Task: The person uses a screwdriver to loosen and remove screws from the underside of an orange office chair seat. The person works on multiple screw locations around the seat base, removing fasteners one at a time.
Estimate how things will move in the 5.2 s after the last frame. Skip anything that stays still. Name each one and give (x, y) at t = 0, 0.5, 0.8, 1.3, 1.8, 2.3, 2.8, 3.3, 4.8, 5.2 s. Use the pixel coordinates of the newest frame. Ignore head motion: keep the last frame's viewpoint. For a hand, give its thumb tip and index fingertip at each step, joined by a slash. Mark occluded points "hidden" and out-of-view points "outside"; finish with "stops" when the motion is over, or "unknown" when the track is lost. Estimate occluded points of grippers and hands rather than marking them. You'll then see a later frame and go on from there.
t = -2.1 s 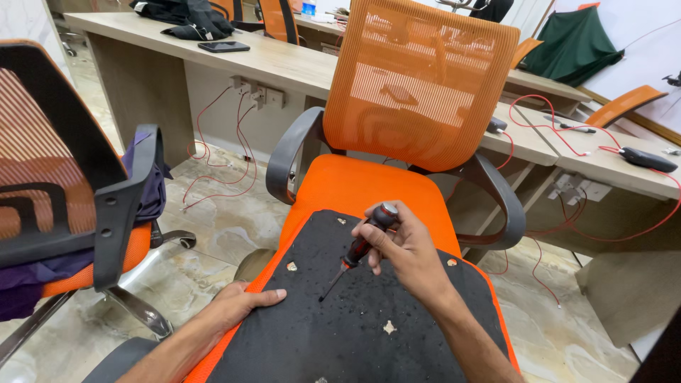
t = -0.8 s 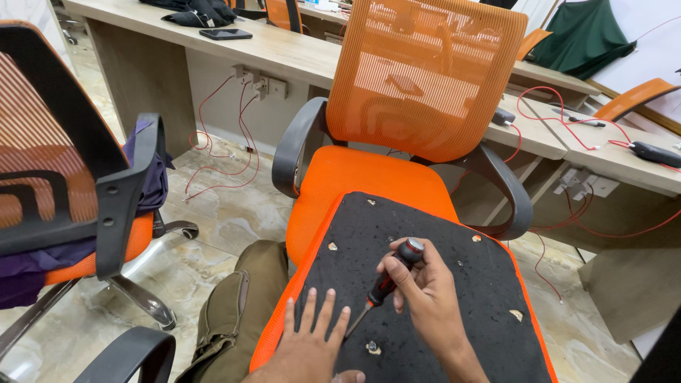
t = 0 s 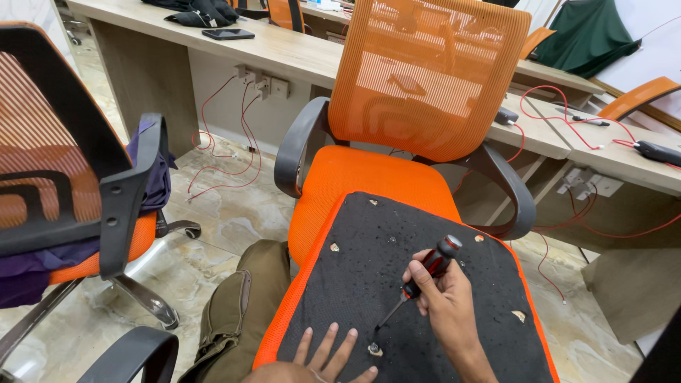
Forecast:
red and black screwdriver: (417, 283) (436, 282) (433, 286) (428, 284) (425, 282) (419, 293) (410, 291) (379, 278) (382, 280) (394, 292)
orange seat cushion with black underside: (409, 300) (409, 300) (409, 300) (409, 300) (396, 290) stops
left hand: outside/(374, 358) outside/(391, 371) outside/(381, 368) (325, 326)/(325, 288) (310, 273)/(276, 271) (357, 346)/(348, 292) (355, 336)/(355, 323) (357, 339)/(353, 328) (357, 335)/(345, 332) (357, 339)/(355, 327)
right hand: (416, 264)/(415, 260) (445, 261)/(443, 257) (436, 264)/(435, 261) (442, 266)/(434, 266) (434, 267)/(429, 266) (428, 278)/(426, 271) (403, 287)/(409, 269) (365, 289)/(375, 276) (373, 295)/(375, 274) (379, 292)/(374, 273)

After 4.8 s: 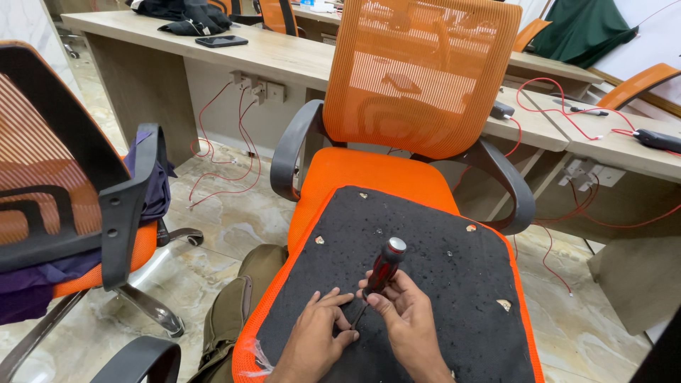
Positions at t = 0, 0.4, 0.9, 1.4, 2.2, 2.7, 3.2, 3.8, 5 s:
red and black screwdriver: (377, 281) (388, 292) (379, 281) (382, 283) (381, 282) (369, 276) (379, 280) stops

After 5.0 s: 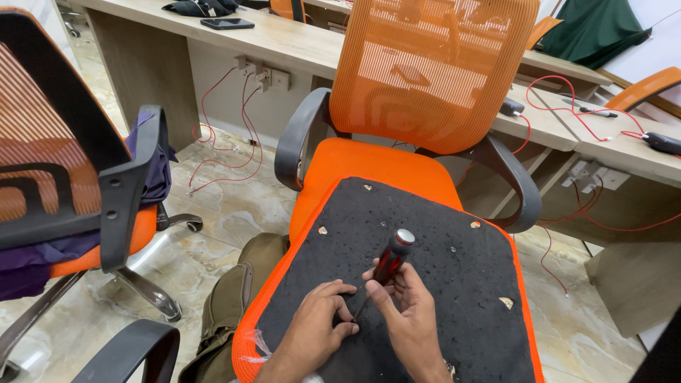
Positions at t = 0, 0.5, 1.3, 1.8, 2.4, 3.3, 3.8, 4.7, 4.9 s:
right hand: (370, 285)/(375, 264) (369, 288)/(371, 264) (356, 302)/(369, 276) (371, 298)/(370, 276) (373, 292)/(377, 263) (367, 293)/(368, 272) (376, 286)/(380, 263) (371, 291)/(377, 267) (377, 287)/(381, 261)

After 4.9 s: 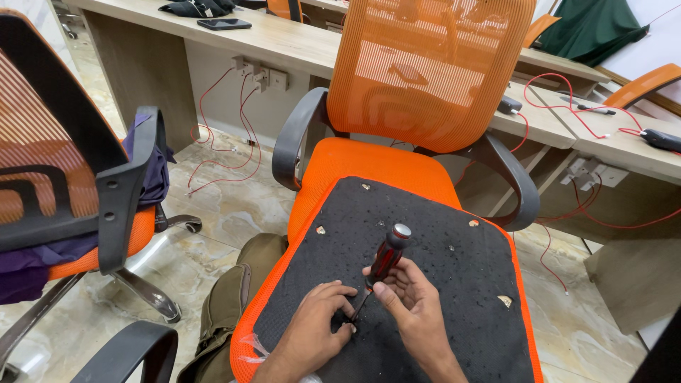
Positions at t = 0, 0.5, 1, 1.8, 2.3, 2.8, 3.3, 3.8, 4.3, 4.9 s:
right hand: (376, 287)/(380, 261) (370, 291)/(374, 263) (370, 291)/(378, 267) (375, 287)/(383, 261) (371, 288)/(376, 260) (367, 292)/(371, 263) (366, 293)/(371, 267) (371, 290)/(377, 264) (374, 288)/(380, 264) (379, 276)/(390, 246)

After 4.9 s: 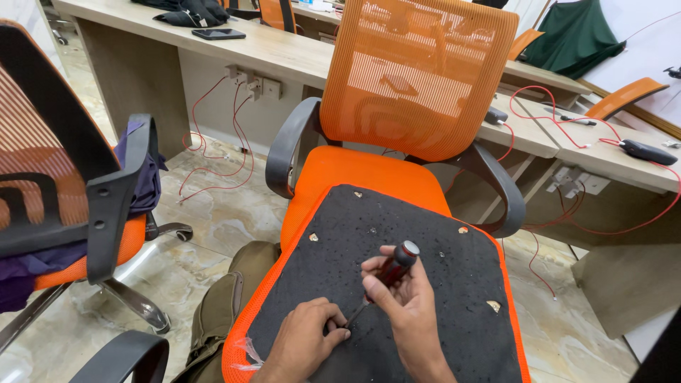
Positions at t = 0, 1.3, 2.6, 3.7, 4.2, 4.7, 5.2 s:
red and black screwdriver: (384, 279) (379, 288) (363, 272) (359, 273) (367, 272) (367, 275) (379, 278)
right hand: (371, 282)/(383, 254) (361, 281)/(360, 277) (355, 278)/(355, 262) (356, 276)/(354, 267) (366, 271)/(359, 267) (376, 268)/(358, 269) (376, 268)/(361, 278)

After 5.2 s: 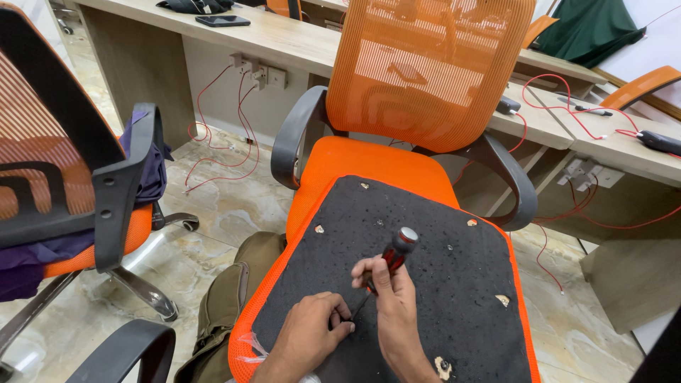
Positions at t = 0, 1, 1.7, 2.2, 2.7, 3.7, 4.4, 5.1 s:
red and black screwdriver: (384, 270) (377, 269) (363, 262) (370, 261) (380, 270) (365, 263) stops
right hand: (381, 260)/(366, 269) (366, 268)/(365, 254) (352, 274)/(360, 254) (359, 270)/(368, 257) (360, 268)/(361, 259) (369, 262)/(357, 259) (380, 257)/(352, 256) (368, 264)/(362, 259)

